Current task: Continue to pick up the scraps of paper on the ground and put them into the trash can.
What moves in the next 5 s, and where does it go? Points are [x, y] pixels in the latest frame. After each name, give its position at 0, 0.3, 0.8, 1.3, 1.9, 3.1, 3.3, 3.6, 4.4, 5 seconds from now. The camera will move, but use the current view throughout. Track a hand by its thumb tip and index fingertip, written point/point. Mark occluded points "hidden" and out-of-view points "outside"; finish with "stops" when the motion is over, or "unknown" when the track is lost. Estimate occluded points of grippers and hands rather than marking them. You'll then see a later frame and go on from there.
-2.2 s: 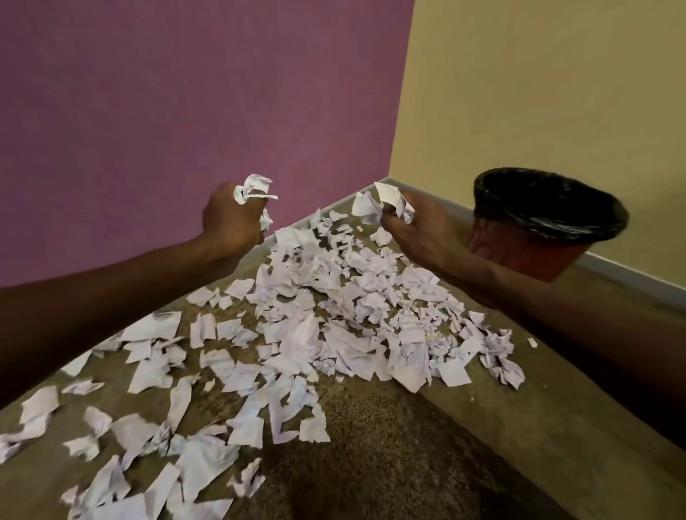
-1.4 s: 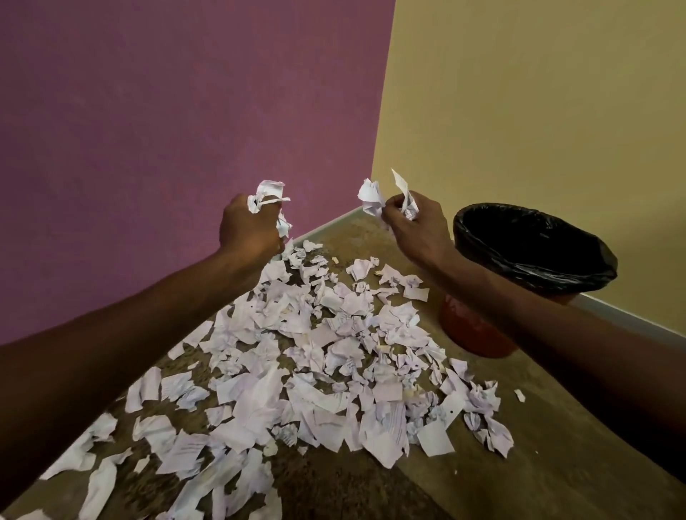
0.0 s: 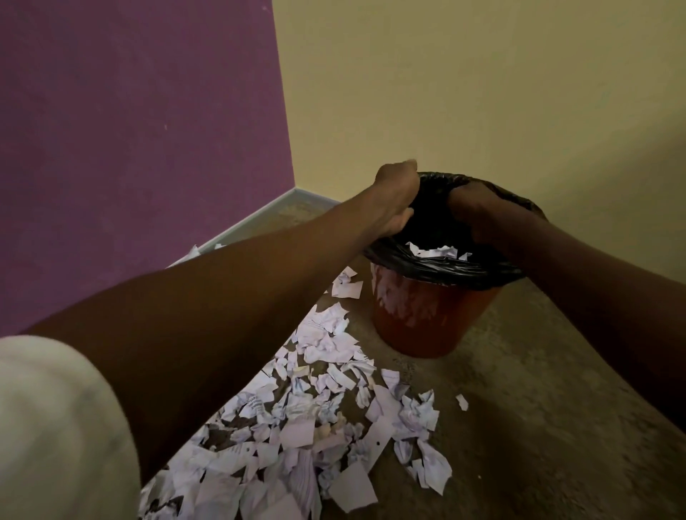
handful of torn white paper: [297, 466] [297, 466] [297, 466] [297, 466] [294, 457] [274, 331] [270, 284] [352, 180] [413, 217] [414, 243]
handful of crumpled white paper scraps: [407, 429] [407, 429] [407, 429] [407, 429] [359, 442] [347, 355] [352, 319] [426, 225] [462, 232] [444, 247]
left hand: [415, 170]/[412, 180] [398, 190]/[399, 183] [304, 299]/[313, 303] [288, 409]/[280, 405] [318, 514]/[305, 445] [257, 370]/[236, 384] [258, 312]/[237, 330] [346, 203]/[320, 227] [465, 172]/[432, 196] [413, 126]/[419, 158]
right hand: [449, 209]/[440, 215] [429, 184]/[435, 198] [367, 316]/[368, 326] [450, 406]/[448, 400] [356, 459]/[358, 407] [351, 349]/[352, 338] [351, 311]/[352, 318] [416, 203]/[423, 228] [461, 208]/[461, 218] [466, 194]/[458, 203]

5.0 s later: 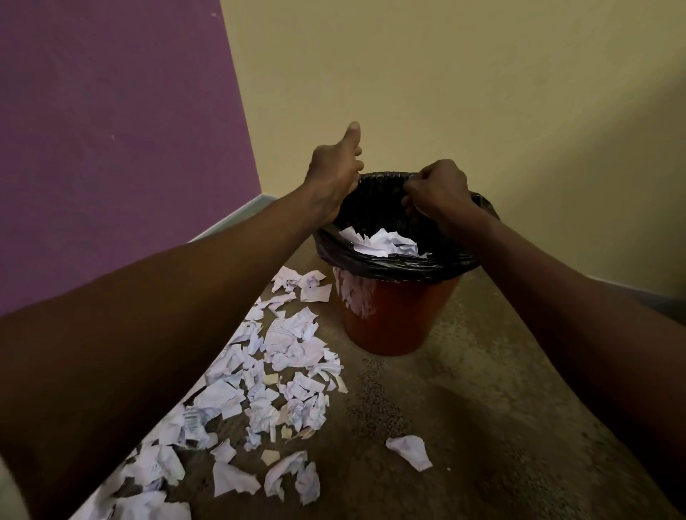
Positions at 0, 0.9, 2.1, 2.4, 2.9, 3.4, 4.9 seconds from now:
single white paper scrap: [409, 450] [409, 450] [362, 513] outside [424, 463] [465, 468] [363, 251]
small bunch of white and cream scraps: [287, 476] [287, 476] [262, 477] [265, 479] [268, 474] [273, 482] [282, 258]
left hand: [355, 127]/[366, 158] [278, 258]/[292, 271] [250, 508]/[250, 478] [257, 501]/[250, 483] [258, 492]/[256, 455] [273, 495]/[267, 467] [296, 245]/[292, 249]
right hand: [415, 191]/[408, 200] [361, 256]/[348, 259] outside/[347, 519] outside [411, 465]/[413, 466] [449, 470]/[460, 487] [340, 252]/[346, 269]

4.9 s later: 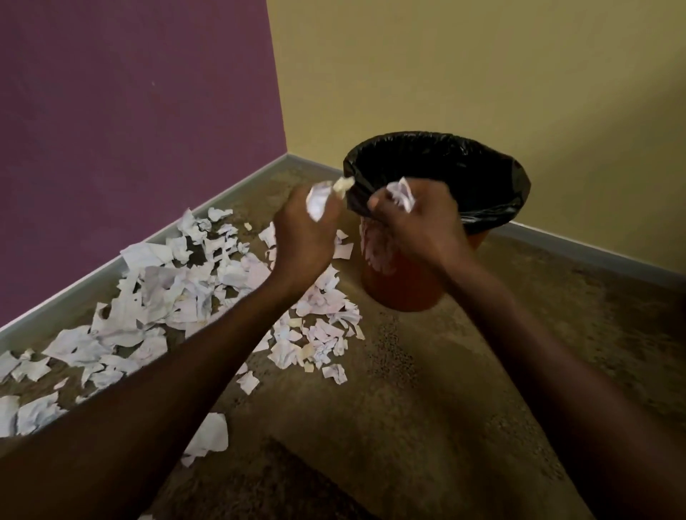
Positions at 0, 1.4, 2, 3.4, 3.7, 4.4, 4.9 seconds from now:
large handful of white paper scraps: hidden [255, 319] [250, 332] [252, 205] [353, 136] [404, 195] [404, 195]
handful of white and cream scraps: [324, 338] [324, 338] [297, 343] [336, 206] [410, 153] [422, 200] [422, 200]
left hand: [337, 188]/[331, 193] [264, 291]/[246, 284] [266, 346]/[251, 324] [223, 175]/[233, 186] [328, 111]/[325, 130] [385, 72]/[379, 113] [292, 149]/[314, 165]
right hand: [378, 195]/[381, 213] [314, 325]/[324, 281] [275, 368]/[283, 313] [321, 181]/[321, 192] [401, 122]/[407, 141] [435, 150]/[424, 161] [397, 127]/[388, 147]

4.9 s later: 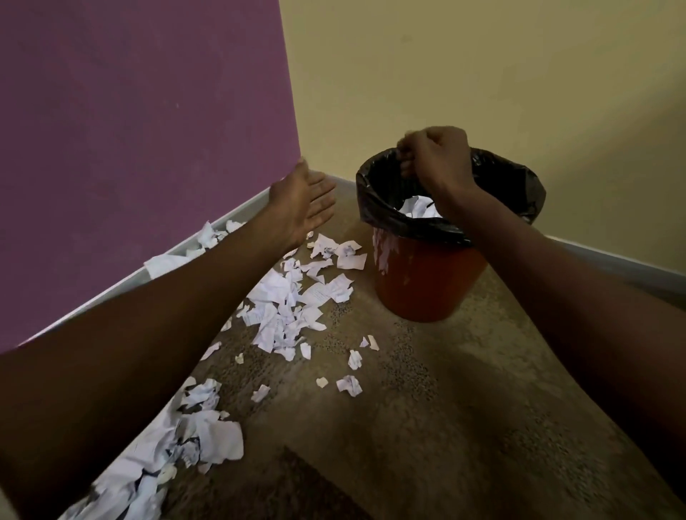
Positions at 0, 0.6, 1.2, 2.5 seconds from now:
small white paper scrap: [260, 393] [290, 388] [320, 383] hidden
bunch of large torn paper pieces: hidden [162, 426] [162, 426] [151, 435]
left hand: [306, 164]/[328, 178] [278, 379]/[259, 366] [317, 400]/[328, 383] [159, 456]/[92, 429]
right hand: [408, 140]/[399, 160] [352, 342]/[356, 332] [339, 380]/[335, 370] [181, 469]/[184, 383]

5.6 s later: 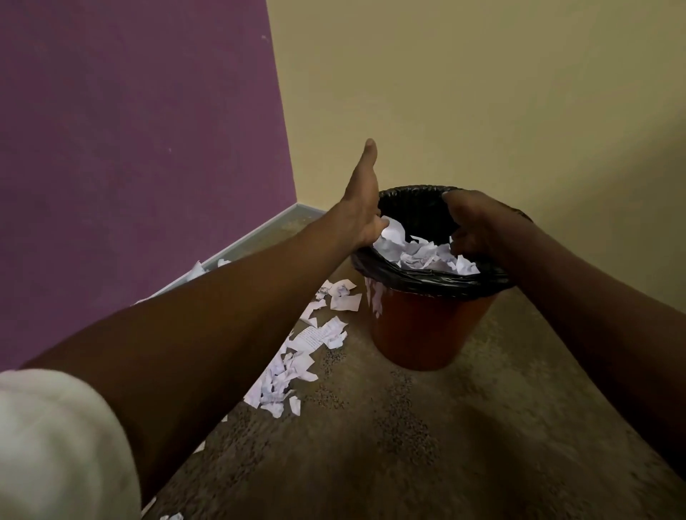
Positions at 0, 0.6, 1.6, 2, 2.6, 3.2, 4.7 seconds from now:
handful of torn white paper: hidden hidden outside outside outside outside [305, 217]
handful of crumpled white paper scraps: hidden hidden outside outside outside outside [361, 194]
left hand: [379, 141]/[371, 175] [188, 151]/[235, 182] outside outside outside outside [289, 180]/[301, 191]
right hand: [440, 200]/[448, 206] [328, 162]/[331, 186] outside/[141, 512] outside outside outside [351, 194]/[350, 200]

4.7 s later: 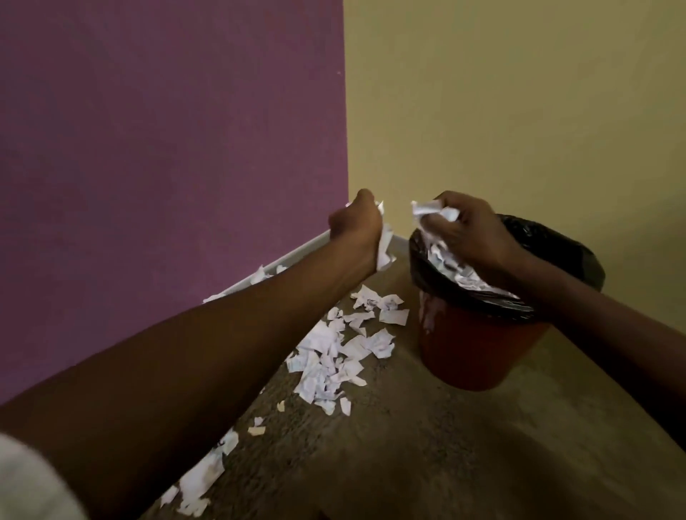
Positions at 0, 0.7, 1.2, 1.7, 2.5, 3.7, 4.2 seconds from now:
handful of torn white paper: [382, 236] [464, 271] [464, 271] hidden hidden hidden hidden
handful of crumpled white paper scraps: [434, 220] [502, 276] [502, 276] hidden hidden hidden hidden
right hand: [428, 220]/[425, 224] [509, 236]/[510, 242] [459, 213]/[463, 229] [295, 261]/[298, 264] [208, 486]/[209, 479] outside outside

